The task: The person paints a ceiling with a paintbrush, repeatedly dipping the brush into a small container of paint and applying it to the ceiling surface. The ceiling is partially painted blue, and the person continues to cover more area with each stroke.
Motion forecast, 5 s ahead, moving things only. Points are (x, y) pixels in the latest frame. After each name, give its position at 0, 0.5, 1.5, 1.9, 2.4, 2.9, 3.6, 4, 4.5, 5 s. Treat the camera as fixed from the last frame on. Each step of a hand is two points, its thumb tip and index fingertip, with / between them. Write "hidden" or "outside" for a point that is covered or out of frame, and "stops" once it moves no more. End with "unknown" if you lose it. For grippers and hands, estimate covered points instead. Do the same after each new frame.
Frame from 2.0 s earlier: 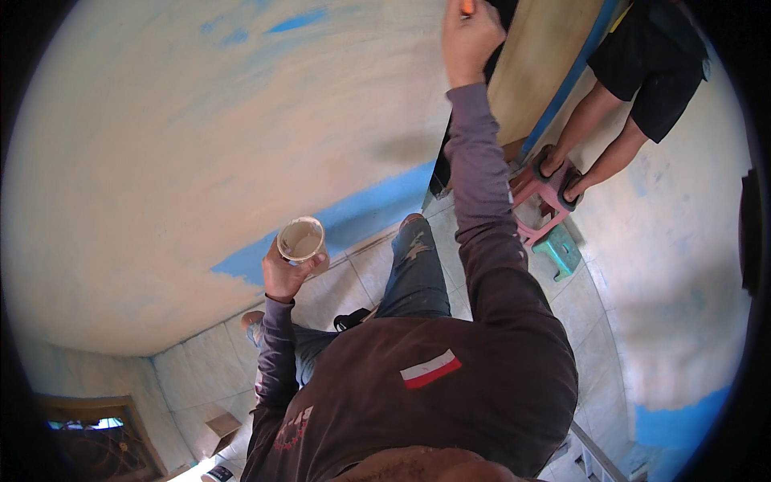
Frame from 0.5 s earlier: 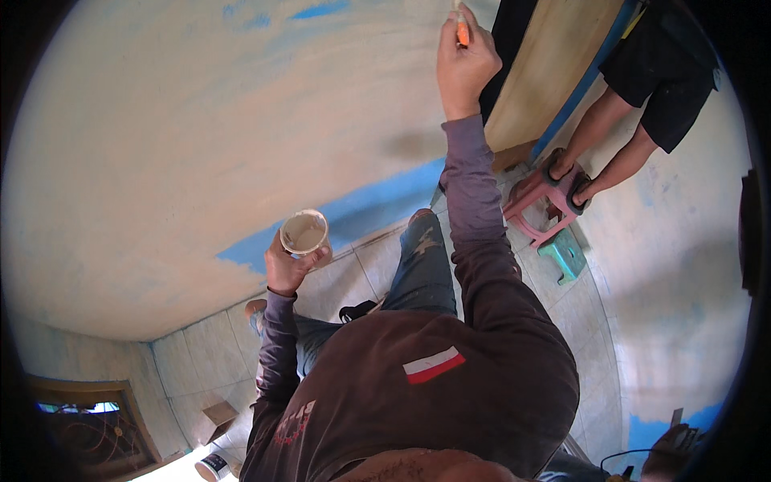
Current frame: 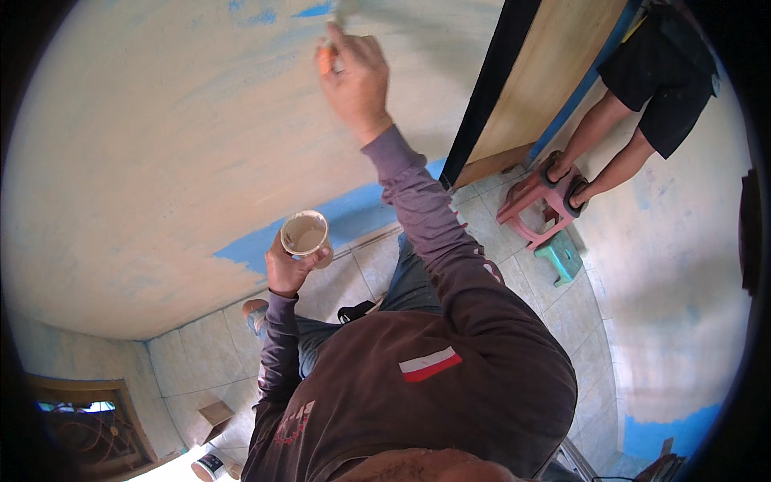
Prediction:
small white paint cup: (304, 234) (301, 235) (303, 235) (302, 235) (302, 236) (303, 235) (302, 236) (306, 236) (329, 225) (316, 234)
paintbrush with orange-tipped handle: (334, 36) (397, 12) outside hidden hidden hidden hidden (400, 81) (366, 146) (400, 7)
left hand: (325, 249)/(302, 224) (322, 251)/(297, 226) (324, 249)/(298, 226) (325, 249)/(300, 227) (324, 251)/(300, 227) (325, 250)/(300, 225) (323, 252)/(297, 228) (328, 250)/(300, 226) (352, 248)/(319, 213) (338, 253)/(308, 220)
right hand: (321, 54)/(329, 26) (384, 18)/(389, 14) outside outside outside outside outside (432, 68)/(412, 75) (385, 122)/(375, 135) (396, 3)/(386, 12)

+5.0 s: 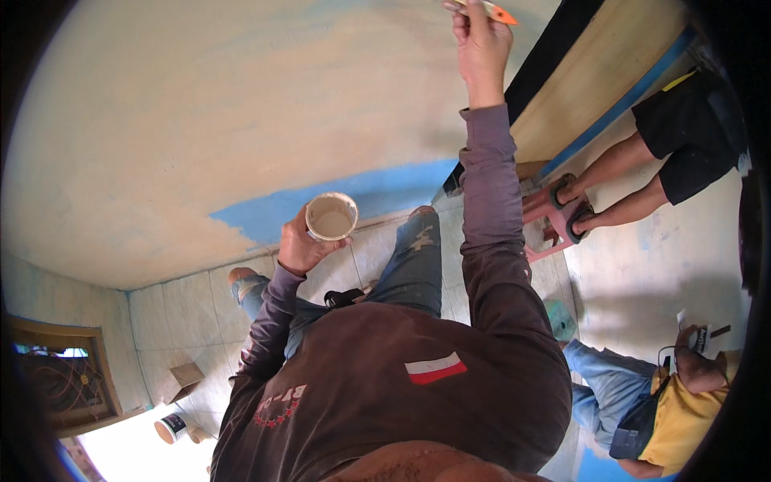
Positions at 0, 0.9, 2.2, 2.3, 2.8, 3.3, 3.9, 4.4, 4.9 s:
small white paint cup: (331, 217) (328, 216) (328, 220) (329, 221) (340, 229) (350, 231) (350, 228) (351, 229) (344, 222)
paintbrush with orange-tipped handle: (472, 5) (497, 22) (387, 210) (386, 214) (378, 213) (366, 214) (364, 206) (361, 210) (385, 201)
left hand: (351, 240)/(325, 200) (347, 238)/(322, 200) (347, 243)/(327, 205) (347, 243)/(327, 205) (357, 253)/(339, 209) (365, 257)/(348, 211) (364, 255)/(344, 205) (362, 255)/(344, 206) (359, 248)/(338, 202)
right hand: (470, 0)/(457, 6) (510, 29)/(503, 25) (402, 207)/(395, 205) (402, 209)/(394, 207) (388, 205)/(383, 204) (365, 210)/(366, 209) (361, 202)/(366, 198) (354, 207)/(360, 202) (402, 181)/(400, 188)

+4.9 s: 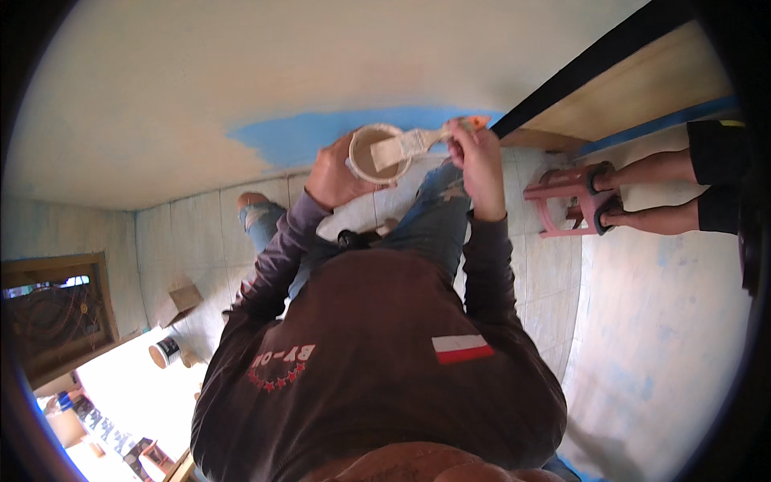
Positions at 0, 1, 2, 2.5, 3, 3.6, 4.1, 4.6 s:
paintbrush with orange-tipped handle: (428, 139) (432, 147) (433, 151) (437, 153) (438, 148) (467, 118) (667, 28) hidden
right hand: (452, 120)/(447, 128) (459, 138)/(446, 141) (461, 143)/(448, 143) (467, 145)/(456, 146) (467, 144)/(455, 147) (502, 123)/(490, 130) (682, 54)/(673, 39) unknown

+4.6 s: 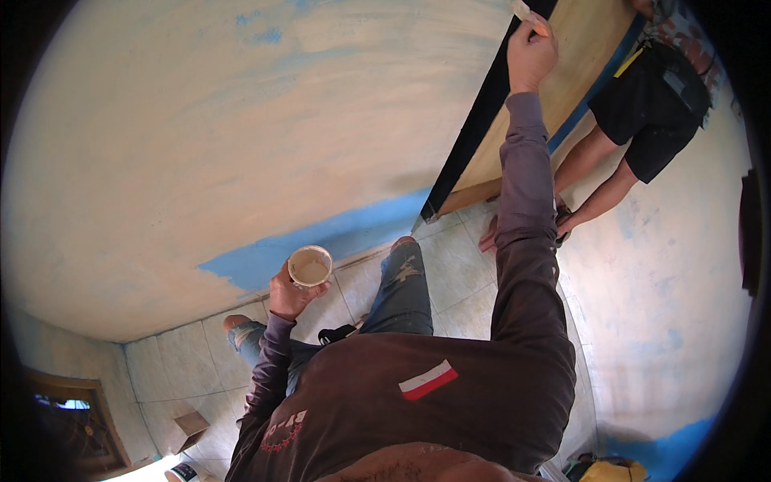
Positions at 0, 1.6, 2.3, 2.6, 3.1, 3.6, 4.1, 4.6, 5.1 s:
paintbrush with orange-tipped handle: (528, 16) (518, 25) outside (327, 0) (514, 20) (518, 17) outside (442, 2) (541, 10)
right hand: (529, 18)/(530, 15) (514, 28)/(517, 21) outside (320, 7)/outside (498, 4)/outside (516, 14)/(523, 9) outside outside outside

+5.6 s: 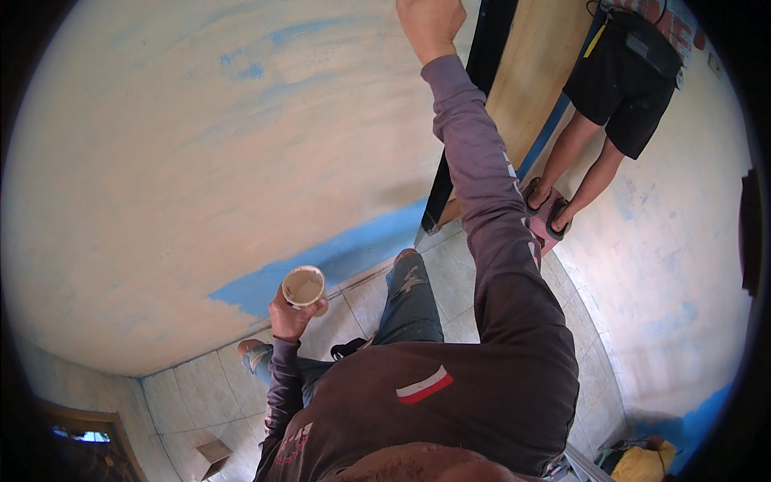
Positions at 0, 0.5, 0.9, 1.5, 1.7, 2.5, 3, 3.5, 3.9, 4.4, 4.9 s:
paintbrush with orange-tipped handle: (487, 6) (484, 10) (450, 11) (293, 26) (260, 42) (289, 45) (322, 40) (275, 57) (242, 73) (295, 206) (336, 132)
right hand: outside outside (446, 7)/(451, 1) (288, 30)/(296, 9) (252, 60)/(258, 37) (287, 48)/(293, 24) (309, 35)/(317, 15) (373, 18)/(382, 4) (243, 71)/(244, 51) (301, 187)/(296, 192) (360, 125)/(350, 128)

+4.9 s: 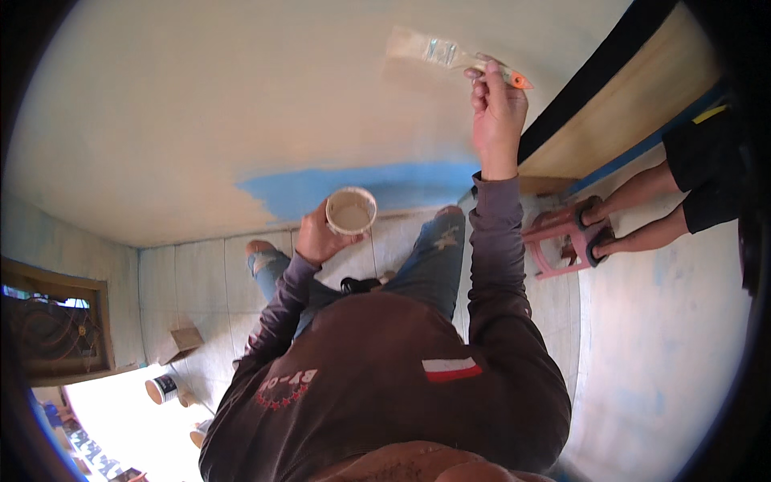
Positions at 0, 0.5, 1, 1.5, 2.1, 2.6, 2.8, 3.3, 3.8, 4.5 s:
small white paint cup: (351, 211) (349, 208) (350, 209) (354, 206) (359, 206) (365, 206) (366, 206) (363, 202) (366, 185) (355, 198)
paintbrush with orange-tipped handle: (458, 57) outside outside (400, 153) (374, 183) (379, 186) (378, 187) (401, 171) (435, 125) outside
left hand: (364, 234)/(345, 197) (367, 232)/(344, 192) (365, 232)/(346, 194) (368, 233)/(347, 192) (373, 235)/(353, 187) (378, 235)/(358, 185) (379, 235)/(358, 185) (378, 231)/(355, 185) (383, 214)/(363, 168) (372, 223)/(351, 183)
right hand: (490, 62)/(474, 60) outside (579, 6)/(575, 4) (420, 131)/(410, 135) (375, 175)/(377, 177) (375, 177)/(378, 177) (373, 180)/(378, 181) (417, 151)/(411, 161) (470, 115)/(458, 120) outside

